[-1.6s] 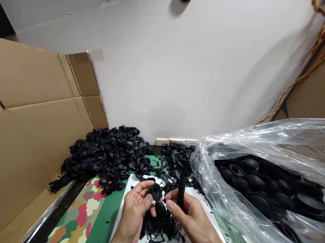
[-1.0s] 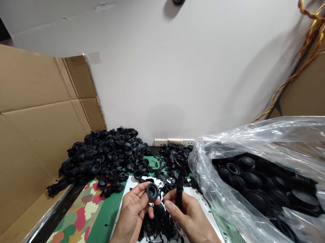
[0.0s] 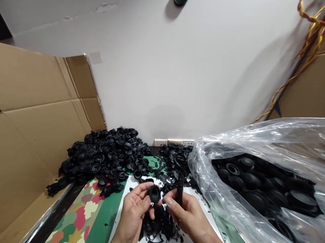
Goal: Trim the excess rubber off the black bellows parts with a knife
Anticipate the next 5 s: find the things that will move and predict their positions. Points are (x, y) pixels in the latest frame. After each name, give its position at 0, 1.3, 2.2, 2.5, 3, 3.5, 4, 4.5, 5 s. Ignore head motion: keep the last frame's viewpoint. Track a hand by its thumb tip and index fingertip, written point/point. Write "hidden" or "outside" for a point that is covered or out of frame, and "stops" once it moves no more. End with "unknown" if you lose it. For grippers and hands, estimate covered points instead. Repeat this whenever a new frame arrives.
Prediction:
black rubber bellows part: (154, 194) (158, 196) (159, 198) stops
black-handled trimming knife: (180, 190) (188, 201) (186, 193) (190, 198) (187, 211) (188, 197) (193, 201) (188, 188) (168, 199)
left hand: (155, 192)/(155, 185) (158, 194)/(157, 186) (159, 195)/(158, 189) (158, 194)/(157, 189) (156, 194)/(156, 188) (156, 193)/(156, 190) stops
right hand: (164, 193)/(164, 204) (168, 196)/(166, 196) (172, 189)/(168, 196) (171, 193)/(169, 198) (167, 204)/(164, 203) (170, 195)/(168, 202) (174, 196)/(173, 204) (177, 185)/(175, 194) (163, 198)/(159, 208)

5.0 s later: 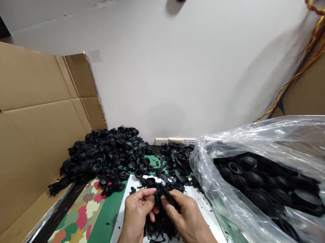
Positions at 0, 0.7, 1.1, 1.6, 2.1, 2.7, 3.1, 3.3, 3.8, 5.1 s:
black-handled trimming knife: (170, 198) (155, 193) (184, 184) (178, 188) (157, 196) (181, 184) (164, 195) (161, 196) (166, 195) (163, 204)
left hand: (157, 195)/(156, 191) (161, 199)/(159, 200) (157, 192)/(155, 190) (157, 193)/(155, 190) (159, 197)/(157, 202) (155, 191)/(153, 189) (157, 194)/(154, 193) (159, 195)/(156, 199) (158, 194)/(155, 194) (154, 195)/(151, 193)
right hand: (165, 197)/(161, 207) (166, 203)/(162, 208) (174, 186)/(175, 193) (168, 191)/(167, 198) (167, 204)/(160, 205) (176, 182)/(175, 192) (165, 197)/(159, 204) (167, 201)/(159, 205) (168, 198)/(165, 201) (156, 203)/(152, 210)

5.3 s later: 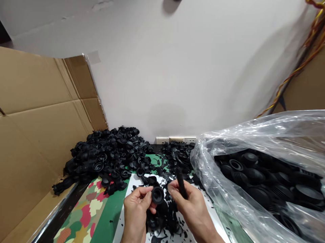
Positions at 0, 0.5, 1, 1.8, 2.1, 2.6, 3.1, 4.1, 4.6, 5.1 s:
black rubber bellows part: (157, 196) (156, 197) (159, 198) (153, 191) (156, 192) (157, 197) (157, 193) (156, 197) (155, 197) (156, 200)
black-handled trimming knife: (181, 185) (167, 198) (167, 196) (187, 181) (176, 190) (174, 189) (175, 189) (172, 189) (191, 183) (188, 193)
left hand: (155, 190)/(154, 189) (155, 191)/(153, 191) (157, 196)/(158, 196) (150, 186)/(149, 186) (154, 190)/(151, 188) (162, 202)/(161, 185) (162, 199)/(159, 184) (158, 199)/(158, 194) (159, 202)/(158, 194) (161, 204)/(160, 197)
right hand: (167, 187)/(168, 193) (164, 196)/(159, 206) (165, 200)/(164, 208) (177, 182)/(177, 182) (163, 192)/(165, 200) (163, 195)/(163, 202) (163, 193)/(162, 195) (162, 190)/(164, 199) (182, 180)/(179, 186) (172, 194)/(171, 192)

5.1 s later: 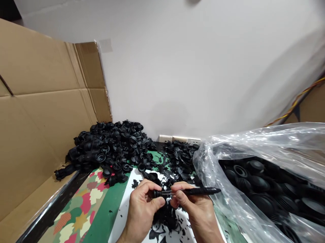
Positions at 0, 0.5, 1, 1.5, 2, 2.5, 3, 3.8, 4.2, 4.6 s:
black rubber bellows part: (158, 194) (162, 199) (160, 195) (160, 197) (160, 198) (162, 198) (161, 195) (163, 192) (164, 191) (161, 189)
black-handled trimming knife: (192, 192) (199, 212) (204, 187) (195, 192) (197, 198) (208, 186) (194, 185) (183, 185) stops
left hand: (163, 199)/(162, 192) (168, 203)/(166, 198) (163, 199)/(163, 192) (165, 199)/(165, 194) (165, 203)/(166, 197) (165, 203)/(165, 195) (164, 201)/(164, 191) (166, 197)/(162, 184) (165, 198)/(163, 184) (164, 189)/(160, 186)
right hand: (175, 191)/(174, 189) (179, 192)/(177, 194) (185, 183)/(184, 182) (177, 192)/(176, 191) (173, 197)/(172, 199) (189, 181)/(188, 182) (179, 185)/(178, 194) (169, 190)/(171, 199) (170, 189)/(171, 198) (171, 187)/(169, 195)

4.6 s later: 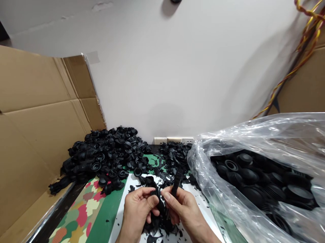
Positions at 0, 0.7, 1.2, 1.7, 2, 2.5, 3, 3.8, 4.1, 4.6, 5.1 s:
black-handled trimming knife: (176, 185) (176, 192) (177, 190) (174, 189) (173, 189) (191, 190) (186, 194) (194, 181) (177, 186) (174, 191) (175, 191)
left hand: (159, 193)/(156, 191) (160, 204)/(161, 185) (160, 203)/(157, 191) (157, 200)/(158, 191) (157, 199)/(156, 193) (154, 198)/(155, 194) (155, 199)/(156, 195) (155, 201)/(157, 196) stops
right hand: (164, 190)/(164, 199) (161, 195)/(162, 202) (163, 194)/(164, 204) (161, 193)/(165, 204) (160, 193)/(164, 206) (175, 187)/(170, 184) (170, 194)/(168, 192) (179, 180)/(177, 186) (164, 191)/(166, 203) (160, 195)/(164, 207) (160, 194)/(163, 206)

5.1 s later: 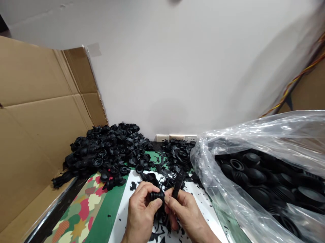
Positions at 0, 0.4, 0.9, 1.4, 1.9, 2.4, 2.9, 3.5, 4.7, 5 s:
black-handled trimming knife: (177, 188) (178, 192) (185, 189) (193, 186) (188, 195) (188, 212) (191, 181) (178, 186) (178, 185) (175, 189)
left hand: (158, 199)/(160, 192) (156, 196)/(157, 190) (154, 197)/(155, 190) (153, 197)/(157, 194) (155, 198)/(158, 195) (155, 198)/(158, 197) (157, 199)/(160, 194) (163, 201)/(162, 189) (157, 186)/(157, 199) (155, 184)/(156, 201)
right hand: (162, 192)/(165, 203) (167, 193)/(161, 199) (174, 187)/(167, 188) (178, 186)/(173, 185) (172, 195)/(169, 194) (166, 206)/(161, 206) (178, 179)/(177, 188) (165, 191)/(166, 200) (165, 187)/(164, 195) (160, 194)/(162, 203)

